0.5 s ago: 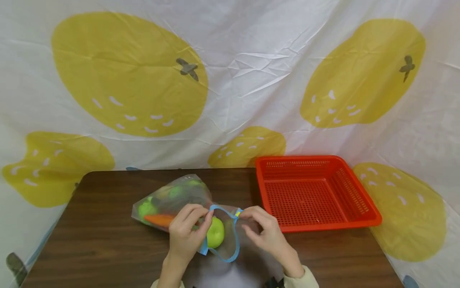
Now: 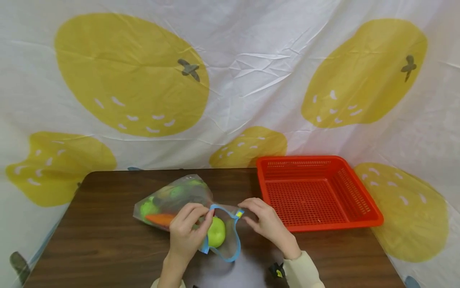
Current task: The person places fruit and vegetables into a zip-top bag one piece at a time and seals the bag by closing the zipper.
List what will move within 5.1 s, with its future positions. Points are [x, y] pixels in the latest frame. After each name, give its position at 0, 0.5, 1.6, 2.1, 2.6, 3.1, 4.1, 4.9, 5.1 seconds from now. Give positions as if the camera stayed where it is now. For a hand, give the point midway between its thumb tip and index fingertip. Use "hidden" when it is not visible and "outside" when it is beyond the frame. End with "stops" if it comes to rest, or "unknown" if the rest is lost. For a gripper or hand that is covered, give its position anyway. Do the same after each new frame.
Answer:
clear zip-top bag with blue zipper: [185, 210] [186, 210] [207, 209] [211, 204] [215, 217] [222, 215] [217, 209] [222, 217] [221, 217]
light green pear: [216, 232] [216, 232] [209, 229] [209, 215] [218, 219] [238, 218] stops
left hand: [209, 208] [208, 208] [173, 217] [164, 194] [157, 172] [192, 165] [266, 168] [209, 165] [192, 162]
right hand: [238, 207] [233, 208] [246, 189] [262, 184] [270, 178] [269, 172] [271, 173] [275, 175] [276, 175]

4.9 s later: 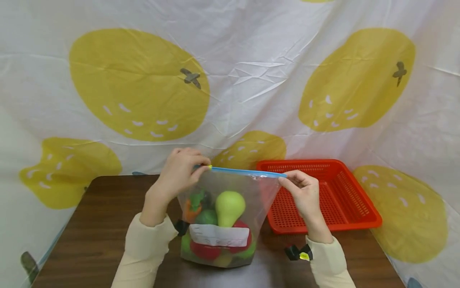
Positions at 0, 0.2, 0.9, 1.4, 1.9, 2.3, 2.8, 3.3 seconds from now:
clear zip-top bag with blue zipper: [221, 216] [220, 215] [220, 215] [220, 213] [224, 213] [222, 214] [216, 235] [211, 240]
light green pear: [230, 208] [230, 208] [230, 208] [230, 208] [242, 202] [237, 203] [225, 207] [215, 206]
left hand: [209, 166] [193, 164] [181, 178] [193, 207] [197, 210] [196, 213] [192, 227] [186, 229]
right hand: [273, 175] [273, 175] [272, 176] [269, 181] [252, 209] [246, 210] [241, 220] [237, 216]

